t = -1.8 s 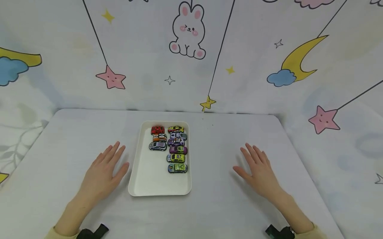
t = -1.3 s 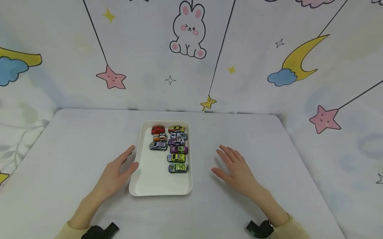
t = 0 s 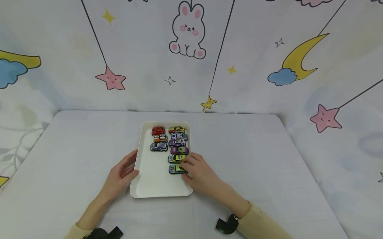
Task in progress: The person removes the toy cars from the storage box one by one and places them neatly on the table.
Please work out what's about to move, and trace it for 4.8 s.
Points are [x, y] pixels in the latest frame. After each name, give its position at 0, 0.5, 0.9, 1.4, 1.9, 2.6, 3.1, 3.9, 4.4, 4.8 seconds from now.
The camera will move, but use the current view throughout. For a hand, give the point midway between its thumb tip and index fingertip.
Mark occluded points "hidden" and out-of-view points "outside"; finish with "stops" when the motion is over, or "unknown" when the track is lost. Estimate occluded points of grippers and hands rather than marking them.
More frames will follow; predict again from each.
green and blue toy car: [178, 169] [177, 173] [178, 173] [187, 165] [203, 156] [208, 152] [210, 142] [209, 134] stops
right hand: [182, 172] [181, 175] [180, 175] [192, 168] [208, 160] [213, 153] [213, 143] [216, 134] [209, 140] [193, 153]

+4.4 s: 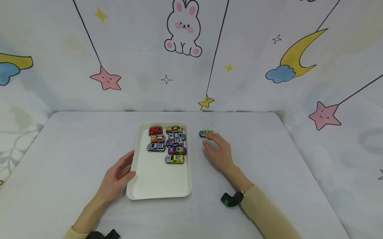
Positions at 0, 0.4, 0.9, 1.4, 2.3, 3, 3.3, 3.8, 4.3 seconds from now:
lime yellow and white toy car: [175, 159] [175, 159] [175, 159] [175, 161] [172, 163] [174, 155] [177, 152] [187, 151] [202, 145]
right hand: [206, 140] [191, 153] [177, 161] [177, 163] [174, 164] [178, 158] [182, 155] [192, 151] [207, 145]

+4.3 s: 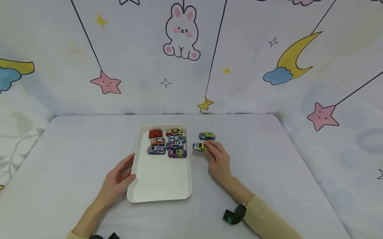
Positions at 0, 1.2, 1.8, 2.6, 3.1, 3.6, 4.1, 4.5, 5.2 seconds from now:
right hand: [206, 147] [212, 146] [213, 145] [213, 144] [215, 143] [212, 145] [192, 154] [177, 157] [176, 155]

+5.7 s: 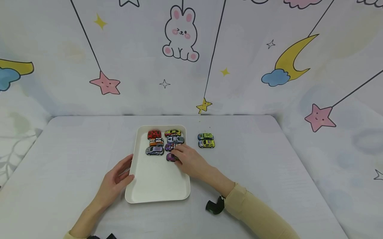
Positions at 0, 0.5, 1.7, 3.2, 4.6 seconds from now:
magenta toy car with green roof: [174, 157] [172, 158] [174, 156] [206, 153] [209, 150]
right hand: [173, 158] [173, 159] [176, 157] [208, 154] [213, 151]

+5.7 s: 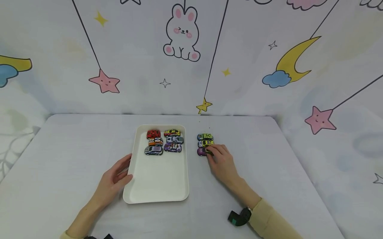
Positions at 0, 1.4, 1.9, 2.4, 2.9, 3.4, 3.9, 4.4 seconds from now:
purple and white toy car: [173, 147] [171, 148] [171, 148] [171, 149] [174, 146] [193, 145] [207, 143] [221, 139]
right hand: [209, 152] [174, 148] [174, 149] [174, 149] [179, 146] [198, 145] [215, 142] [228, 139]

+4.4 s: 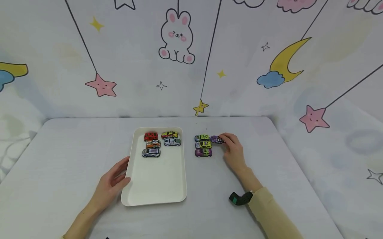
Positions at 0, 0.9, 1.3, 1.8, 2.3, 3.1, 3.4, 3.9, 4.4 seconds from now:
right hand: [224, 140] [223, 138] [224, 138] [227, 137] [224, 139] [179, 158] [173, 154] [172, 145] [172, 144]

